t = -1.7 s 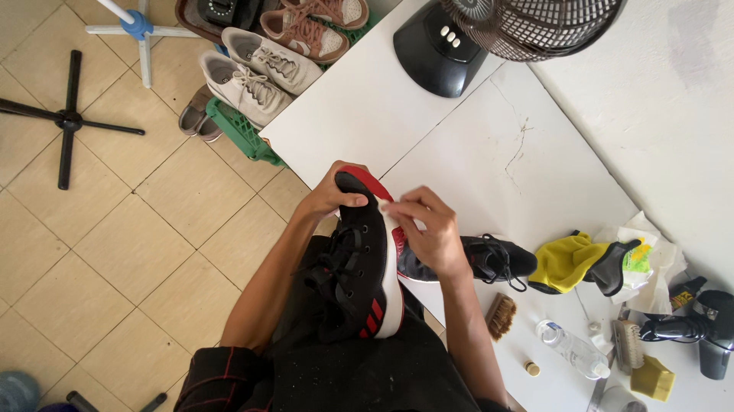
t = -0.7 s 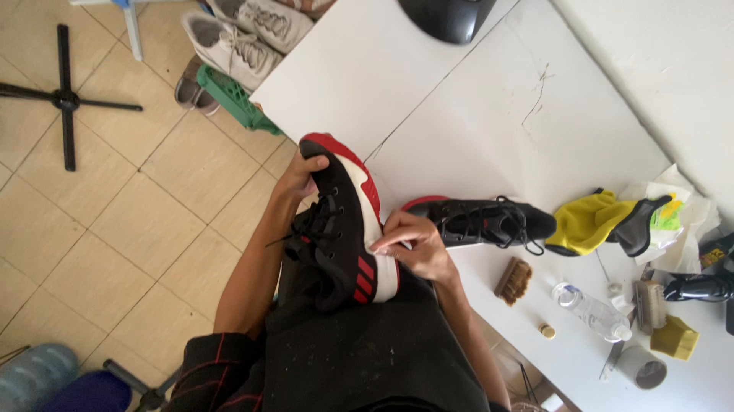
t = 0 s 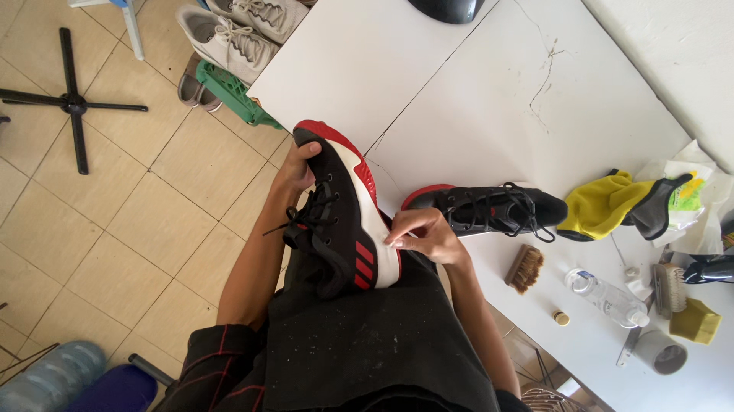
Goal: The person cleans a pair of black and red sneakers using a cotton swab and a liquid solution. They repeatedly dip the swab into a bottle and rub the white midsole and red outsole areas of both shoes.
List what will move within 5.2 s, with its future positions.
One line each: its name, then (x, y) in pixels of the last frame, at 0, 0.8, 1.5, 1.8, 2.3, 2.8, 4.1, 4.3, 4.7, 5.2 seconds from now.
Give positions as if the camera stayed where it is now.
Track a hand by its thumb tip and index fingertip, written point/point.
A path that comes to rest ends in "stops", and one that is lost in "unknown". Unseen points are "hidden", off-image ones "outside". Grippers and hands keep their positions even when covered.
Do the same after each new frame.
black and red sneaker: (344, 215) (359, 195) (359, 174) (350, 165) (350, 177) (350, 191) (366, 215) (368, 213) (386, 205) (386, 207)
small white cotton swab: (388, 243) (404, 238) (405, 210) (399, 200) (389, 224) (393, 228) (394, 253) (389, 286) (436, 201) (430, 199)
left hand: (325, 145)/(325, 139) (346, 129)/(340, 124) (356, 252)/(339, 229) (377, 200)/(345, 204) (365, 196)/(338, 218) (363, 209)/(341, 228) (353, 232)/(337, 250) (358, 229)/(343, 253) (424, 267)/(374, 228) (419, 228)/(384, 204)
right hand: (389, 243)/(387, 243) (412, 240)/(409, 238) (408, 209)/(403, 207) (400, 198)/(399, 194) (392, 221)/(389, 221) (394, 232)/(390, 228) (403, 257)/(396, 251) (398, 294)/(394, 289) (444, 200)/(434, 203) (432, 202)/(428, 205)

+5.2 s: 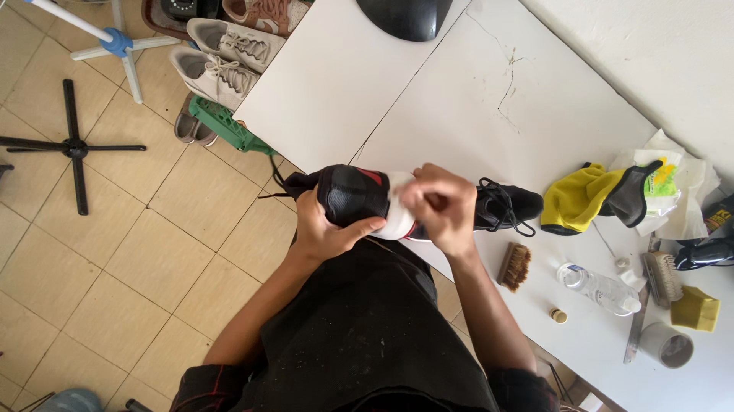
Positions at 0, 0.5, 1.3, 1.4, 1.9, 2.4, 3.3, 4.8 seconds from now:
black and red sneaker: (358, 200) (341, 196) (350, 197) (351, 198) (351, 199) (344, 200) (345, 198) (337, 201)
small white cotton swab: (399, 190) (375, 173) (388, 190) (384, 194) (356, 165) (351, 176) (359, 200) (345, 212)
left hand: (391, 217)/(356, 198) (367, 199)/(343, 181) (381, 190)/(356, 182) (383, 183)/(360, 181) (343, 150)/(339, 154) (343, 158)/(336, 163) (357, 165)/(325, 157) (346, 164)/(305, 154)
right hand: (401, 192)/(399, 197) (381, 175)/(378, 180) (389, 186)/(387, 186) (391, 196)/(389, 196) (360, 166)/(352, 165) (357, 180)/(351, 181) (362, 198)/(358, 200) (349, 209)/(343, 213)

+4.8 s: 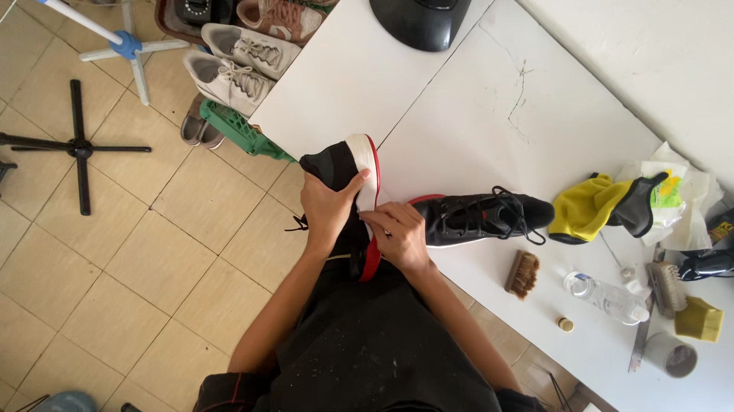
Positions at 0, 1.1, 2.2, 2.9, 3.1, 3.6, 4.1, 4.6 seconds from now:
black and red sneaker: (353, 204) (349, 201) (341, 202) (339, 197) (343, 170) (358, 143) (362, 149) (362, 149)
small white cotton swab: (362, 215) (359, 197) (356, 193) (365, 226) (399, 211) (479, 247) (561, 293) (584, 310)
left hand: (364, 167)/(323, 157) (356, 165)/(313, 157) (349, 166)/(304, 163) (353, 163)/(311, 154) (369, 177)/(327, 144) (404, 211)/(407, 168) (573, 310)/(570, 298) (591, 316)/(587, 320)
right hand: (367, 212)/(361, 216) (359, 197)/(358, 198) (359, 196)/(353, 193) (366, 227)/(369, 227) (401, 215)/(400, 209) (482, 254)/(484, 244) (543, 299)/(547, 293) (571, 312)/(581, 310)

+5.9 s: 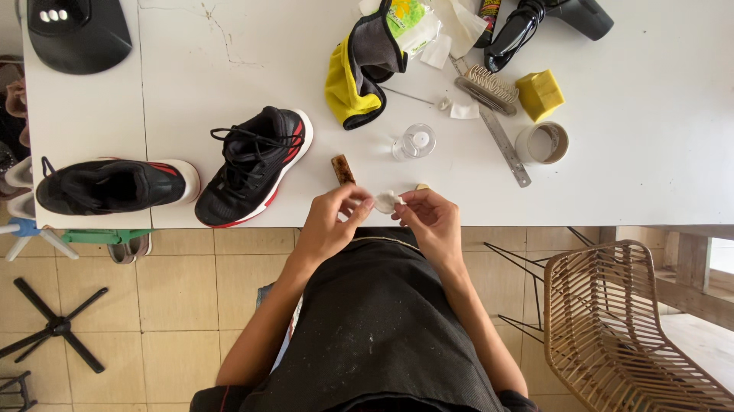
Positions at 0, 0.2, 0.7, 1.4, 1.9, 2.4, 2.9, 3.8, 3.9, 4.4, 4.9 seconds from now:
small white cotton swab: (387, 203) (386, 207) (387, 215) (400, 205) (386, 210) (385, 215) (385, 205) (389, 212) (388, 211) (382, 180) (379, 170)
clear plastic bottle: (415, 142) (415, 142) (415, 142) (415, 142) (415, 142) (415, 142) (415, 142) (415, 142) (415, 142) (415, 142) (414, 174)
left hand: (375, 204)/(374, 200) (389, 218)/(384, 194) (391, 228)/(386, 205) (394, 206)/(397, 208) (392, 200)/(391, 199) (384, 198)/(385, 192) (390, 220)/(385, 192) (391, 208)/(389, 210) (389, 206)/(387, 211) (383, 182)/(381, 167) (388, 172)/(383, 163)
right hand: (394, 208)/(400, 201) (390, 213)/(393, 203) (393, 217)/(395, 206) (404, 200)/(420, 201) (388, 220)/(406, 207) (386, 221)/(390, 212) (390, 217)/(392, 207) (391, 214)/(402, 204) (390, 212)/(401, 204) (393, 166)/(444, 121) (417, 186)/(409, 153)

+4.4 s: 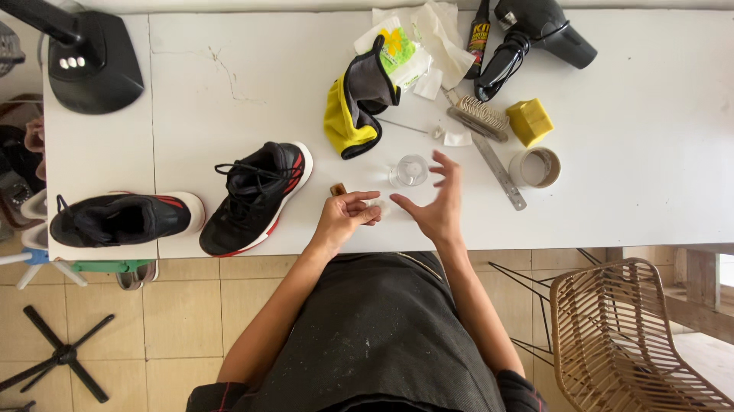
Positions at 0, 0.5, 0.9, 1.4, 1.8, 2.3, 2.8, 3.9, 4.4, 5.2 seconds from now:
small white cotton swab: (381, 208) (377, 199) (384, 213) (391, 223) (387, 245) (378, 246) (385, 229) (380, 181) (400, 186) (398, 191)
clear plastic bottle: (409, 172) (412, 203) (435, 206) (441, 217) (426, 204) (415, 175) (415, 175) (421, 184) (436, 188) (453, 186)
left hand: (381, 210)/(379, 195) (385, 201)/(380, 192) (385, 219)/(380, 208) (393, 225)/(390, 216) (391, 241)/(390, 234) (381, 241)/(381, 234) (390, 232)/(388, 220) (391, 181)/(391, 180) (399, 187)/(399, 181) (390, 186)/(399, 182)
right hand: (390, 195)/(438, 152) (414, 213)/(405, 183) (420, 211)/(393, 202) (424, 229)/(401, 217) (412, 215)/(430, 184) (407, 195)/(454, 168) (388, 237)/(390, 228) (412, 198)/(417, 159) (424, 197)/(418, 164) (427, 204)/(415, 178)

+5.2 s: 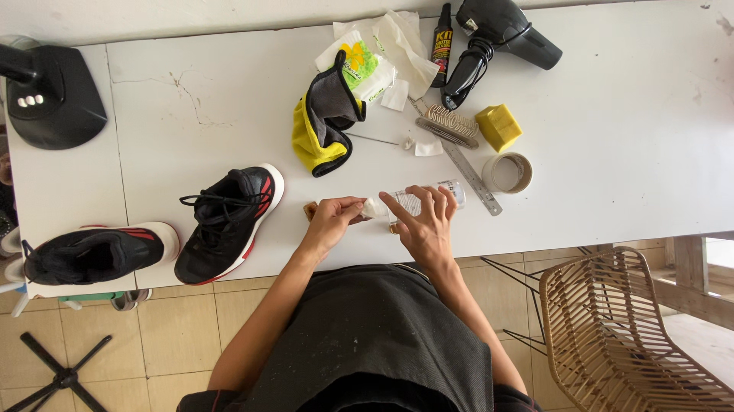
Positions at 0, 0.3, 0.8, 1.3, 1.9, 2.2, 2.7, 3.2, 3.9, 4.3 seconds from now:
black and red sneaker: (99, 254) (99, 254) (99, 254) (99, 254) (99, 254) (99, 254) (117, 274) (78, 301) (51, 311) (53, 315)
small white cotton swab: (370, 208) (373, 208) (361, 217) (327, 240) (170, 243) (147, 221) (154, 227) (4, 273) (6, 287) (6, 291)
clear plastic bottle: (424, 200) (420, 199) (390, 199) (378, 200) stops
left hand: (361, 204)/(371, 199) (365, 203)/(375, 196) (362, 217)/(362, 211) (336, 241)/(331, 236) (144, 282)/(160, 283) (52, 296)/(59, 298) (37, 271)/(62, 268) (38, 267)/(32, 244) (28, 284)/(1, 259) (33, 289)/(2, 267)
right hand: (400, 220)/(384, 197) (396, 222)/(381, 197) (376, 214)/(395, 179) (323, 243)/(328, 220) (172, 243)/(168, 242) (139, 209)/(146, 207) (149, 226)/(151, 224) (13, 287)/outside (13, 285)/(9, 291) (16, 289)/(5, 295)

